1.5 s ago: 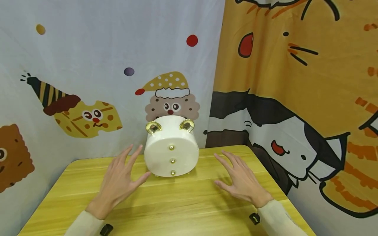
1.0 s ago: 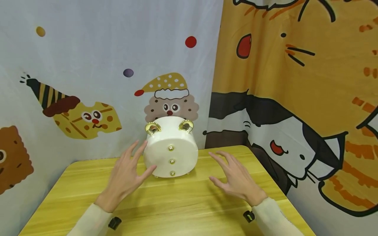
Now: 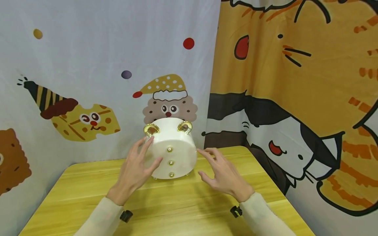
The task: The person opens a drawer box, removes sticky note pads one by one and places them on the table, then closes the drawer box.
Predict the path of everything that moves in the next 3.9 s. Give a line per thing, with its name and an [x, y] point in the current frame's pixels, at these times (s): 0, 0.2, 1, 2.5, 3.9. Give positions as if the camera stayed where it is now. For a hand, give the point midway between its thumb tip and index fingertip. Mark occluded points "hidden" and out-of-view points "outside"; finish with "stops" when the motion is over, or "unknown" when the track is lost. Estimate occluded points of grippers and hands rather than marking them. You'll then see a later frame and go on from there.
right hand: [199, 162] [196, 161] [184, 157] [169, 153] [171, 159]

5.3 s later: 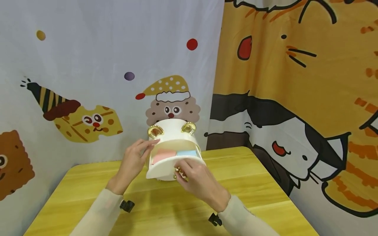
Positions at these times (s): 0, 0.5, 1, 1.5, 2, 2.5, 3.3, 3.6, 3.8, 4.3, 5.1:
white drawer with gold knob: [174, 162] [174, 163] [173, 165] [174, 166] [175, 167] stops
right hand: [178, 172] [178, 177] [177, 181] [177, 183] [178, 187] [178, 189] [180, 187] [182, 184] [183, 181] [182, 171] [173, 160]

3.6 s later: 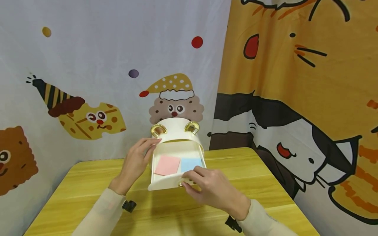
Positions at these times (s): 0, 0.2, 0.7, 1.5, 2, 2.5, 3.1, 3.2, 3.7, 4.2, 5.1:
right hand: [185, 184] [186, 181] [185, 171] [176, 160] [171, 166] [166, 170] stops

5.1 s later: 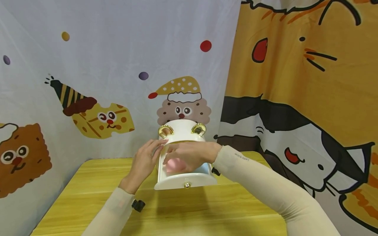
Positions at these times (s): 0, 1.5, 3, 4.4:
pink sticky note pad: [175, 165] [187, 149] [215, 148] [234, 162]
right hand: [171, 171] [186, 156] [214, 154] [233, 166]

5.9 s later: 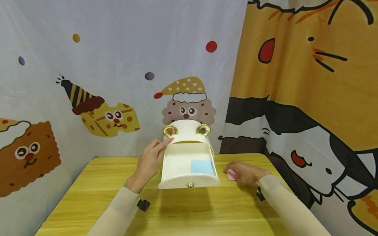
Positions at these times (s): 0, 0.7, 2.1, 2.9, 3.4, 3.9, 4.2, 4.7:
right hand: [233, 178] [233, 177] [233, 165] [220, 163] [211, 163] [203, 164] [200, 166] [198, 169]

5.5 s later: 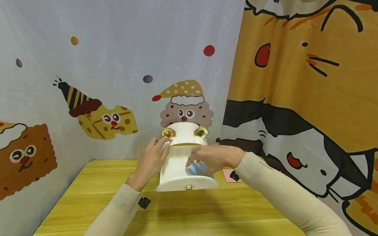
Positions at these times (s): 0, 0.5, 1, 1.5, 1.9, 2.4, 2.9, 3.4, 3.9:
blue sticky note pad: [197, 168] [197, 168] [197, 167] [196, 167] [196, 167] [197, 166] [196, 163] [198, 159] [201, 158]
right hand: [195, 174] [195, 174] [195, 173] [194, 173] [194, 173] [194, 173] [193, 170] [195, 166] [199, 165]

